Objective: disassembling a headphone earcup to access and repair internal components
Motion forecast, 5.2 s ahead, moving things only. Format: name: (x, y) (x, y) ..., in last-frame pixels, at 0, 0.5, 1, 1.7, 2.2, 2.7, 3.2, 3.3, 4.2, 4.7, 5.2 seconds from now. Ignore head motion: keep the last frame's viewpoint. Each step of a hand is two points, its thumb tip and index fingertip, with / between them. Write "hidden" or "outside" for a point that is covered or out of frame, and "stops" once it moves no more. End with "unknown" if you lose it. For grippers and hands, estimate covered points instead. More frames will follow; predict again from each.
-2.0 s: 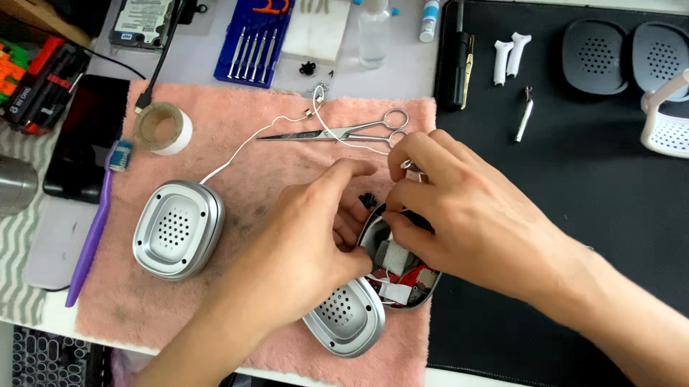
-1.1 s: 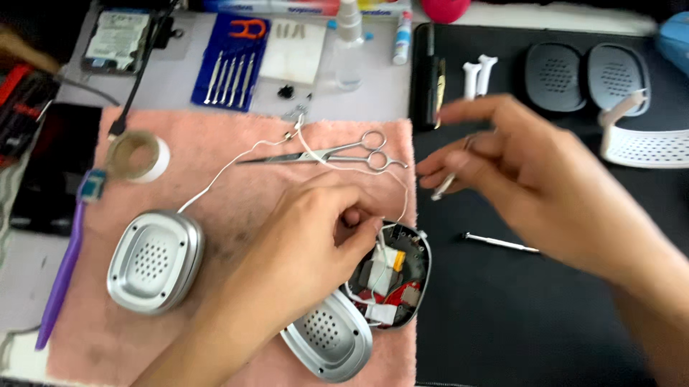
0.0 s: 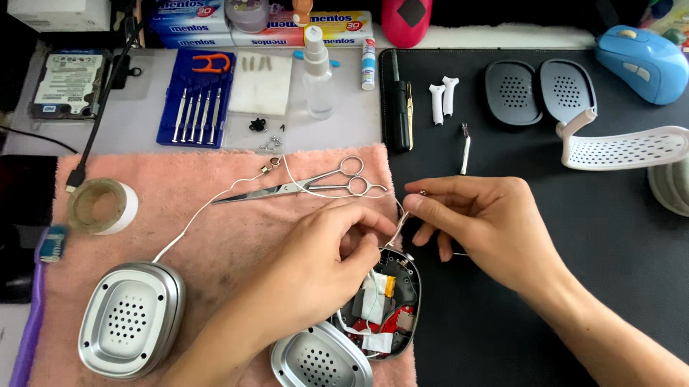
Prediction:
metal headband stem: (402, 221) (393, 228) (390, 226) (390, 232) (389, 240) (389, 237) (390, 240) (387, 238) (388, 242) (390, 242) (392, 251)
white headphone wire: (328, 196) (313, 195) (308, 195) (311, 200) (308, 201) (311, 201) (313, 202) (316, 202) (319, 202) (315, 204) (302, 203)
left hand: (374, 236)/(394, 237) (378, 233)/(395, 218) (364, 264)/(366, 251) (368, 263)/(377, 249) (366, 265)/(377, 253) (367, 268)/(378, 253) (367, 268)/(378, 255) (366, 267)/(376, 256) (366, 268)/(379, 255) (363, 269)/(385, 246) (367, 270)/(386, 245)
right hand: (410, 203)/(400, 194) (405, 205)/(394, 193) (396, 207)/(384, 185) (396, 211)/(387, 208) (391, 223)/(382, 216) (387, 220)/(387, 204) (390, 222)/(385, 204) (388, 220)/(384, 207) (388, 219)/(388, 212) (396, 223)/(393, 213) (390, 232)/(390, 222)

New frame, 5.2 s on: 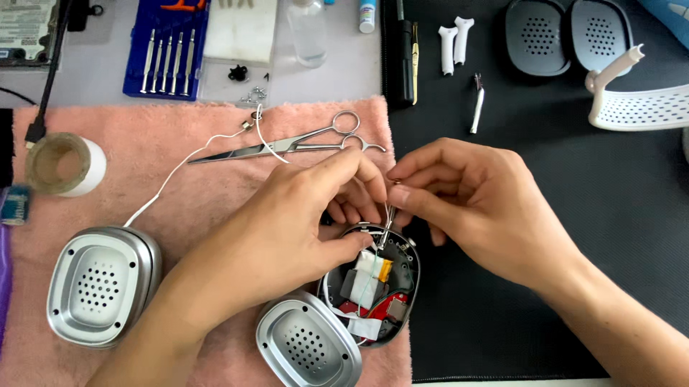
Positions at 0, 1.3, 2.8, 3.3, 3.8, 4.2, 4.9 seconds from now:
metal headband stem: (389, 218) (388, 214) (387, 202) (388, 197) (386, 207) stops
white headphone wire: (286, 161) (294, 166) (311, 151) (319, 154) (315, 155) (315, 156) (310, 157)
left hand: (360, 239)/(381, 211) (378, 247)/(386, 197) (369, 240)/(371, 253) (366, 240)/(365, 252) (375, 243)/(364, 242) (344, 244)/(351, 251) (328, 249)/(341, 218)
right hand: (388, 196)/(388, 185) (390, 206)/(388, 188) (392, 175)/(391, 156) (401, 169)/(396, 157) (396, 204)/(403, 172) (398, 223)/(407, 188) (393, 245)/(388, 217)

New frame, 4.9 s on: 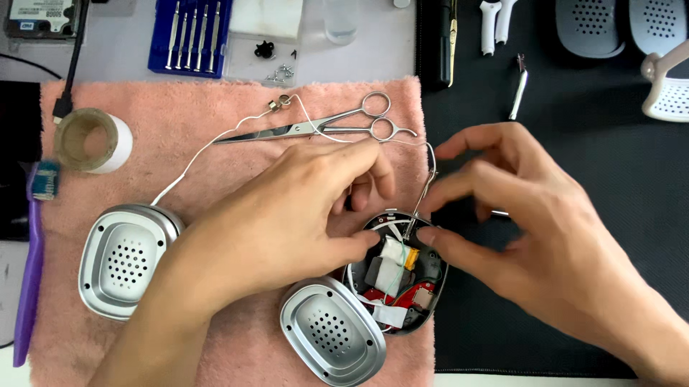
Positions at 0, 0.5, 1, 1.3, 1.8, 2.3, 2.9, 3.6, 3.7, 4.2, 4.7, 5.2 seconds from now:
left hand: (360, 239)/(376, 207) (356, 242)/(387, 204) (357, 235)/(386, 196) (360, 233)/(389, 198) (361, 229)/(398, 190) (360, 230)/(392, 186) (359, 228)/(394, 182) (395, 235)/(385, 228) (391, 230)/(383, 232) (388, 232)/(390, 231) (390, 234)/(384, 236) (391, 233)/(392, 235)
right hand: (427, 237)/(425, 208) (411, 247)/(407, 228) (411, 244)/(407, 228) (411, 244)/(409, 225) (404, 250)/(415, 240) (361, 318)/(355, 304) (376, 294)/(374, 287) (450, 212)/(443, 200) (446, 213)/(438, 197) (436, 215)/(440, 144) (430, 215)/(422, 151) (434, 215)/(423, 151)

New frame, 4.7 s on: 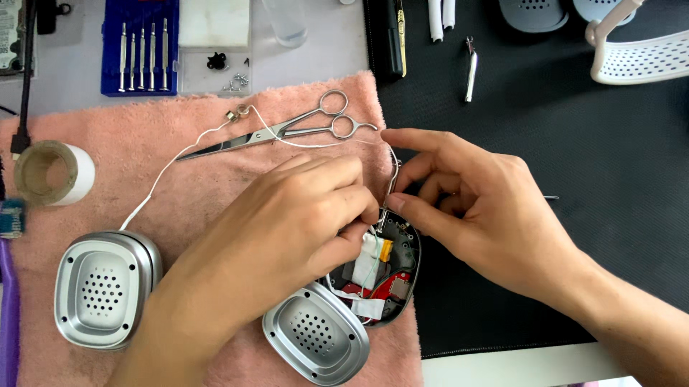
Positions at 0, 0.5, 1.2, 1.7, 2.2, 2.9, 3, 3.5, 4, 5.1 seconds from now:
metal headband stem: (390, 193) (392, 192) (393, 194) (394, 192) (393, 190) (384, 184) (386, 182) (387, 185) (397, 182) (366, 187)
white headphone wire: (308, 145) (309, 144) (313, 143) (315, 143) (299, 142) (299, 137) (301, 133) (304, 130) (313, 144) (313, 144)
left hand: (359, 228)/(353, 230) (359, 227)/(360, 229) (369, 238)/(347, 246) (372, 237)/(369, 219) (378, 235)/(376, 194) (371, 234)/(376, 190) (373, 234)/(376, 190) (371, 232)/(385, 189) (389, 201)/(385, 183) (372, 211)/(377, 188)
right hand: (394, 204)/(379, 143) (398, 203)/(379, 142) (399, 203)/(378, 141) (401, 202)/(381, 149) (403, 198)/(392, 133) (395, 155)/(376, 146) (395, 154)/(379, 136) (411, 148)/(395, 113) (522, 154)/(506, 147) (157, 35)/(145, 62)

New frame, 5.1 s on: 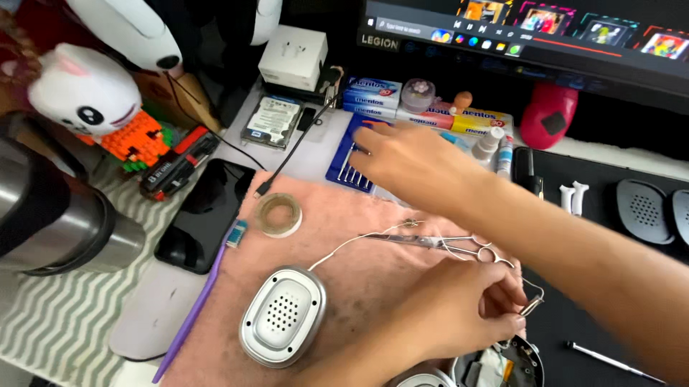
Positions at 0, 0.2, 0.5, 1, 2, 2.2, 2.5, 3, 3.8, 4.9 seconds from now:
silver precision screwdriver: (356, 170) hidden hidden hidden outside outside outside outside outside (559, 383)
right hand: (392, 161)/(382, 173) (371, 161)/(376, 173) (384, 160)/(390, 177) (365, 159)/(363, 166) outside (549, 386)/outside (532, 368)/(553, 375) (531, 364)/(550, 372) (538, 352)/(554, 370) (537, 355)/(549, 367)

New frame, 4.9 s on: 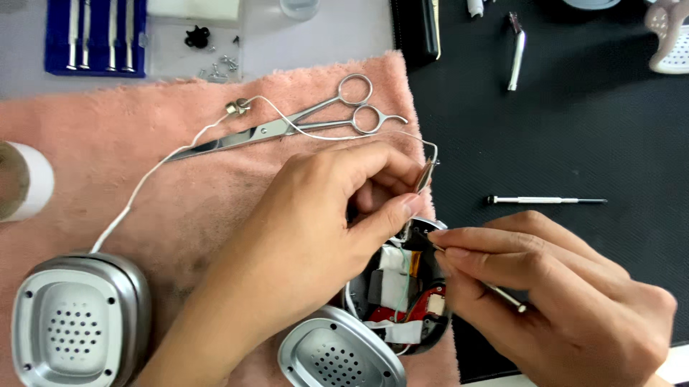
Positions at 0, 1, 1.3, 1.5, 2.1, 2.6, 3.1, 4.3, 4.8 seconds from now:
metal headband stem: (421, 189) (421, 185) (426, 180) (420, 181) (387, 180) (383, 189) (381, 193) stops
open earcup with battery and circuit board: (398, 286) (398, 286) (398, 286) (401, 290) (393, 280) (384, 284) (382, 286) stops
white headphone wire: (332, 139) (332, 139) (332, 139) (321, 136) (295, 124) (286, 125) stops
silver precision screwdriver: (474, 273) (582, 208) (562, 174) (576, 204) (508, 241) (469, 245) (462, 246) (461, 245) (453, 255)
left hand: (421, 206)/(425, 202) (423, 204)/(426, 191) (427, 208)/(422, 204) (415, 207)/(429, 214) (394, 199)/(394, 199) (386, 204)/(390, 208) (385, 206)/(390, 211) stops
right hand: (441, 247)/(457, 260) (519, 231)/(540, 223) (518, 196)/(534, 190) (526, 211)/(559, 222) (467, 240)/(518, 254) (425, 240)/(460, 243) (416, 240)/(455, 243) (416, 232)/(454, 240) (407, 232)/(442, 241)

